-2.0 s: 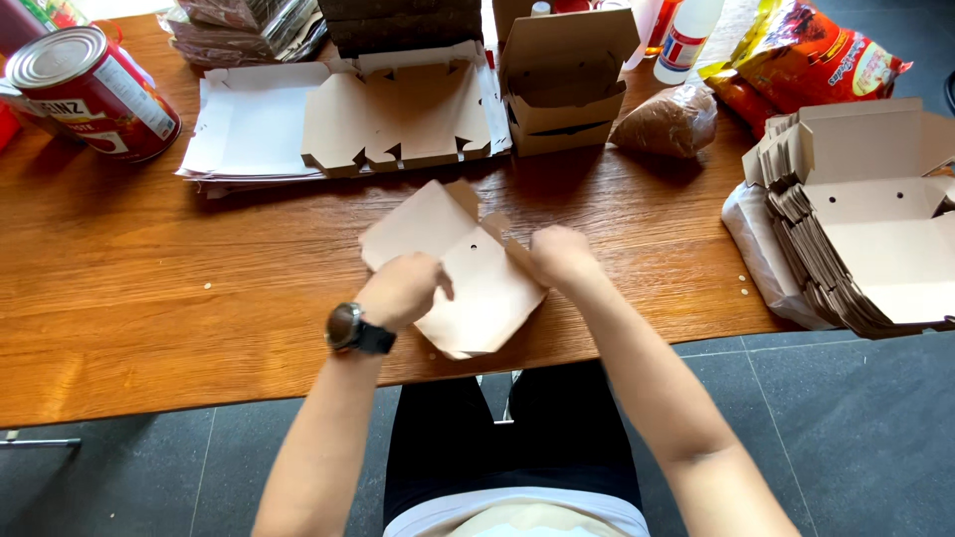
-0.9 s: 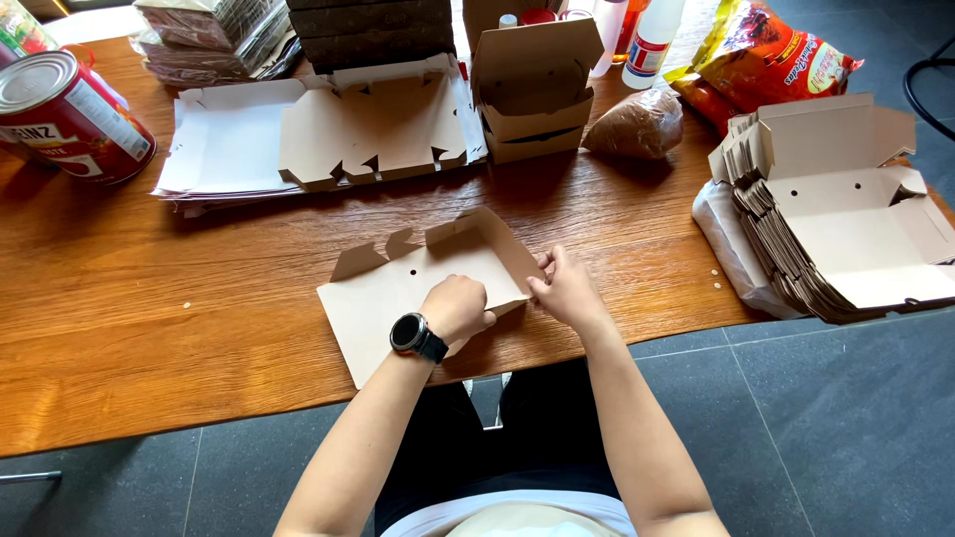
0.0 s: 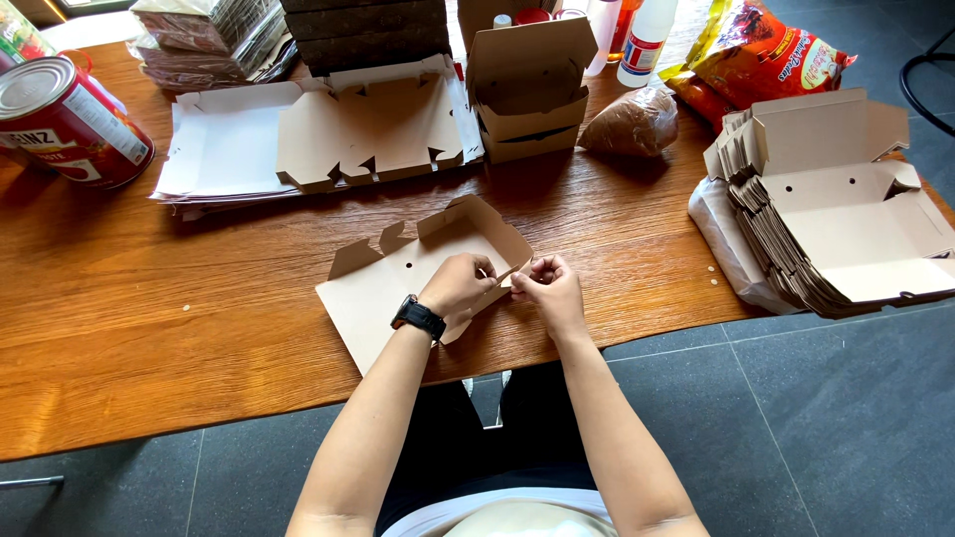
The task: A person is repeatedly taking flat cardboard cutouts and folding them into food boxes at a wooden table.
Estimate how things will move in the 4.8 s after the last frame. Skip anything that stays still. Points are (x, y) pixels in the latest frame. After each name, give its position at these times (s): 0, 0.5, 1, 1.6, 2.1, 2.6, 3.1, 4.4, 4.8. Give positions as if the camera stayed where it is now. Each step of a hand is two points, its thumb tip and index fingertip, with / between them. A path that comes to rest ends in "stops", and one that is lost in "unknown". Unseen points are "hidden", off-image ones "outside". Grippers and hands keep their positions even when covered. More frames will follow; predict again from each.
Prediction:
brown cardboard food box: (424, 280) (423, 280) (422, 280) (420, 279) (420, 279) (419, 278) (417, 282) (424, 302) (421, 303)
right hand: (514, 275)/(534, 268) (511, 272)/(530, 269) (507, 267)/(527, 273) (515, 260)/(525, 270) (507, 266)/(504, 284) (510, 273)/(507, 270) (460, 327)/(483, 326) (488, 296)/(486, 297) (489, 286)/(485, 289)

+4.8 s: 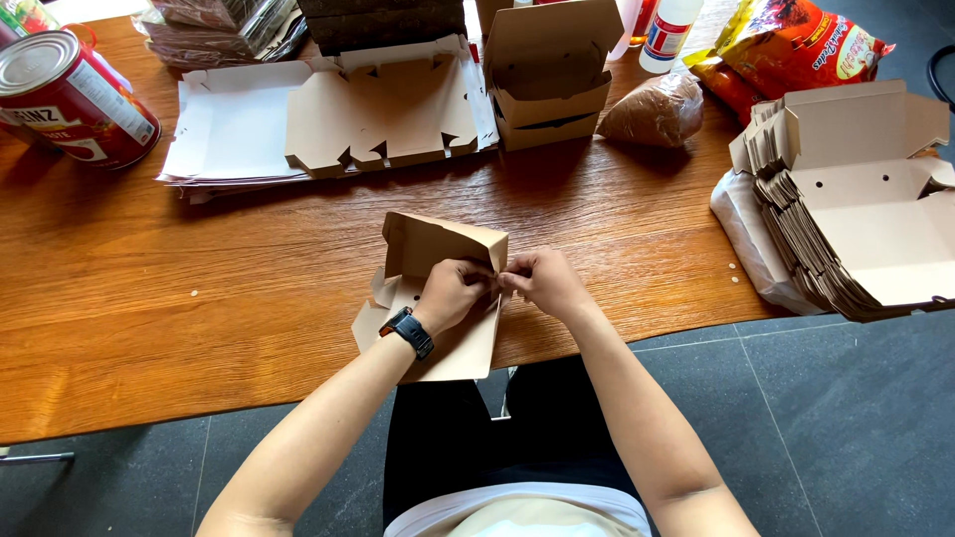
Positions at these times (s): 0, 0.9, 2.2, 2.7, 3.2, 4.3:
brown cardboard food box: (434, 295) (441, 290) (476, 289) (468, 280) (471, 275) (462, 267)
left hand: (495, 284)/(501, 278) (496, 270)/(501, 263) (437, 331)/(418, 338) (401, 297)/(407, 290) (403, 298)/(406, 286) (402, 286)/(408, 290)
right hand: (504, 279)/(500, 282) (508, 274)/(507, 279) (451, 303)/(456, 289) (399, 287)/(405, 274) (417, 278)/(416, 276) (418, 295)/(410, 279)

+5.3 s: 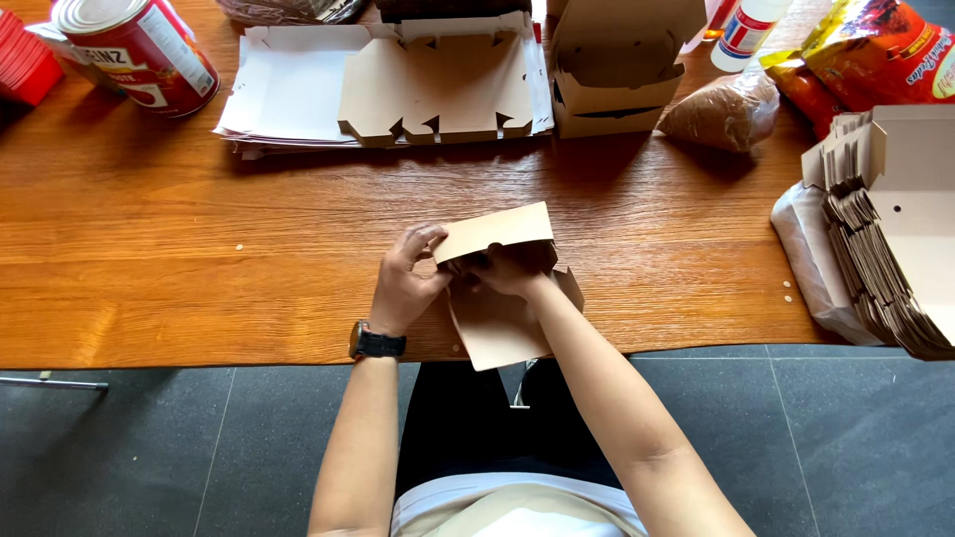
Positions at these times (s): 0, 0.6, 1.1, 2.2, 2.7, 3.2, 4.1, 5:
left hand: (448, 271)/(447, 232) (443, 299)/(433, 220) (436, 277)/(432, 281) (440, 255)/(438, 255) (451, 245)/(451, 249) (451, 261)/(446, 232) (450, 266)/(451, 221) (451, 257)/(454, 215)
right hand: (461, 261)/(471, 282) (448, 278)/(465, 286) (441, 269)/(469, 280) (441, 246)/(457, 260) (465, 247)/(479, 258) (448, 259)/(445, 240) (446, 265)/(448, 258) (486, 287)/(485, 262)

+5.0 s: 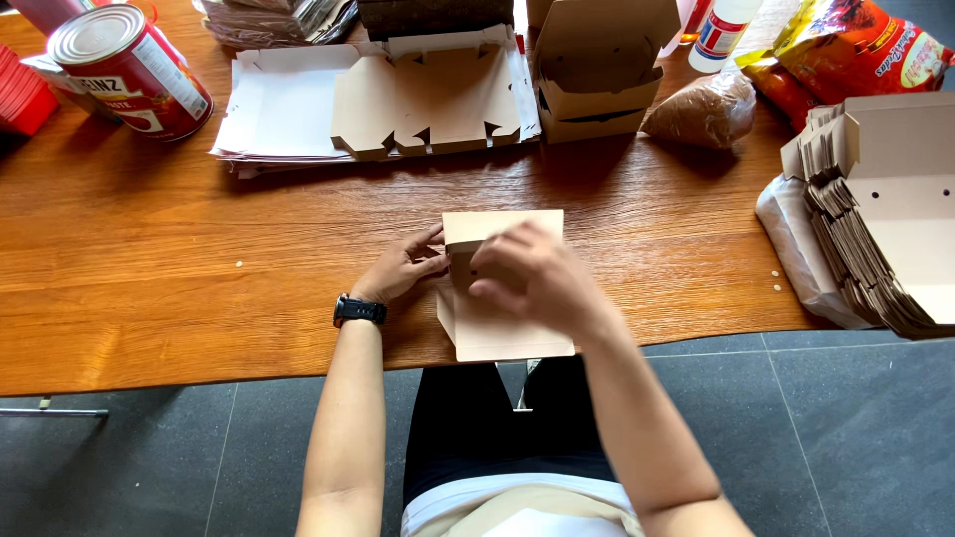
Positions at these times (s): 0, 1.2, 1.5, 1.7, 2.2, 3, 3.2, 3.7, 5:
brown cardboard food box: (504, 285) (536, 217) (546, 248) (549, 247) (557, 255) (535, 271) (539, 270) (537, 285) (527, 297)
left hand: (445, 261)/(446, 220) (493, 227)/(502, 221) (501, 218)/(506, 210) (509, 227)/(505, 218) (482, 228)/(489, 192) (480, 220)/(494, 218) (487, 221)/(493, 203) (492, 234)/(500, 213) (476, 252)/(492, 258)
right hand: (479, 284)/(478, 261) (546, 284)/(587, 236) (602, 237)/(630, 197) (597, 233)/(595, 225) (607, 231)/(609, 197) (582, 238)/(572, 221) (581, 235)/(588, 196) (586, 229)/(576, 217) (519, 254)/(522, 253)

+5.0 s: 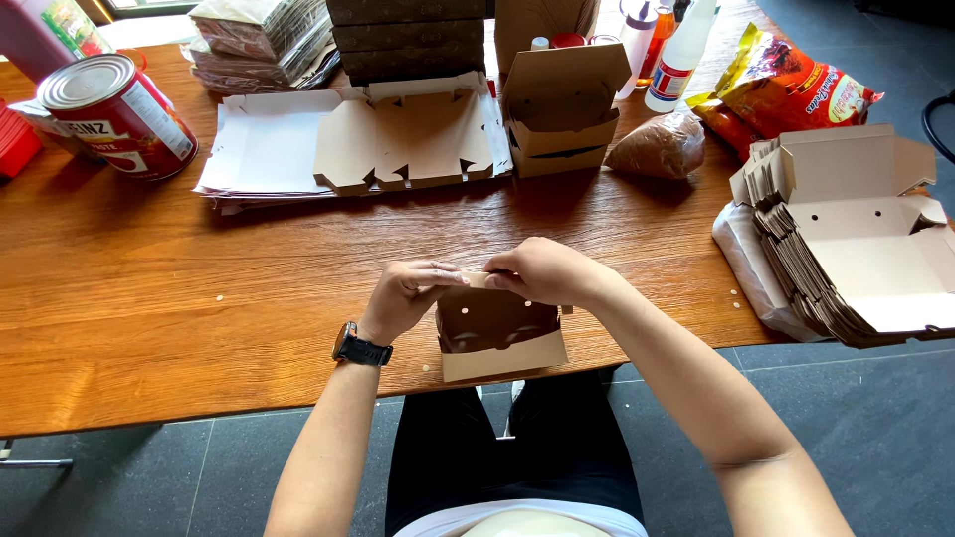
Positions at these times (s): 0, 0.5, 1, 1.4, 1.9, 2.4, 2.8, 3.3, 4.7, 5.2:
brown cardboard food box: (500, 324) (504, 330) (494, 328) (495, 329) (504, 322) (504, 326) (533, 275) (599, 93) (575, 83) (576, 76)
left hand: (451, 282)/(465, 287) (442, 289)/(454, 298) (425, 299)/(457, 276) (455, 280)/(451, 291) (457, 283)/(468, 267) (465, 273)/(467, 283) (504, 213)/(506, 220) outside (519, 33)/(526, 18) (556, 45)/(527, 6)
right hand: (491, 282)/(494, 282) (502, 284)/(522, 284) (536, 275)/(558, 282) (533, 279)/(558, 285) (537, 296)/(532, 264) (547, 267)/(542, 271) (603, 277)/(612, 257) (619, 137)/(619, 128) (584, 115)/(587, 112) (589, 118)/(592, 103)

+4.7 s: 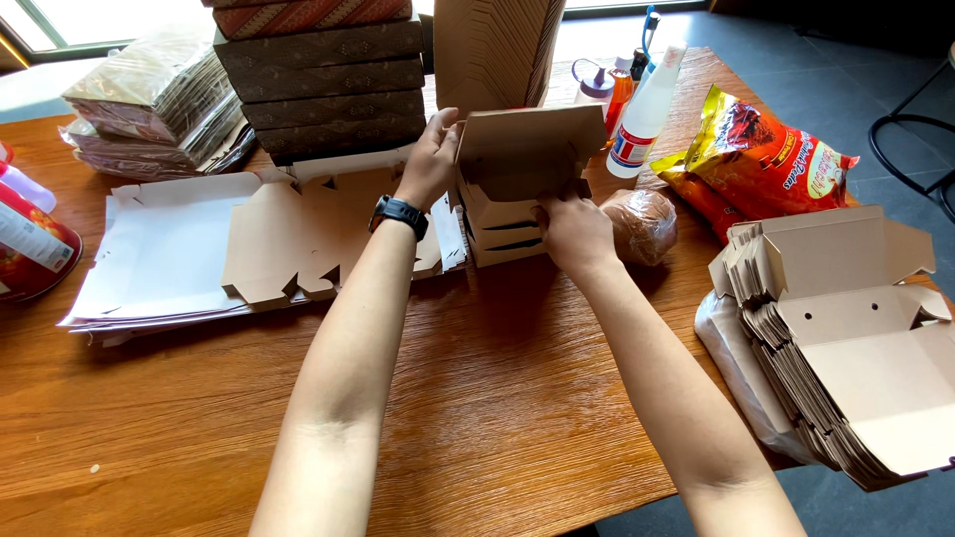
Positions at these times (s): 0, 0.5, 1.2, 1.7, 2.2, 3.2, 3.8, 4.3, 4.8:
flat brown cardboard box cutout: (862, 328) (862, 328) (862, 328) (873, 332) (905, 318) (473, 404) (393, 440) (390, 453) (386, 461)
left hand: (452, 126)/(459, 106) (494, 151)/(456, 103) (788, 395)/(802, 383) (830, 395)/(828, 380) (835, 383)/(813, 349) (367, 480)/(372, 488) (436, 480)/(422, 467) (475, 428)/(459, 437) (458, 469)/(454, 474)
right hand: (537, 213)/(540, 207) (542, 221)/(544, 201) outside outside outside (584, 473)/(588, 487) (507, 462)/(511, 456) (495, 509)/(514, 517) (488, 464)/(486, 458)

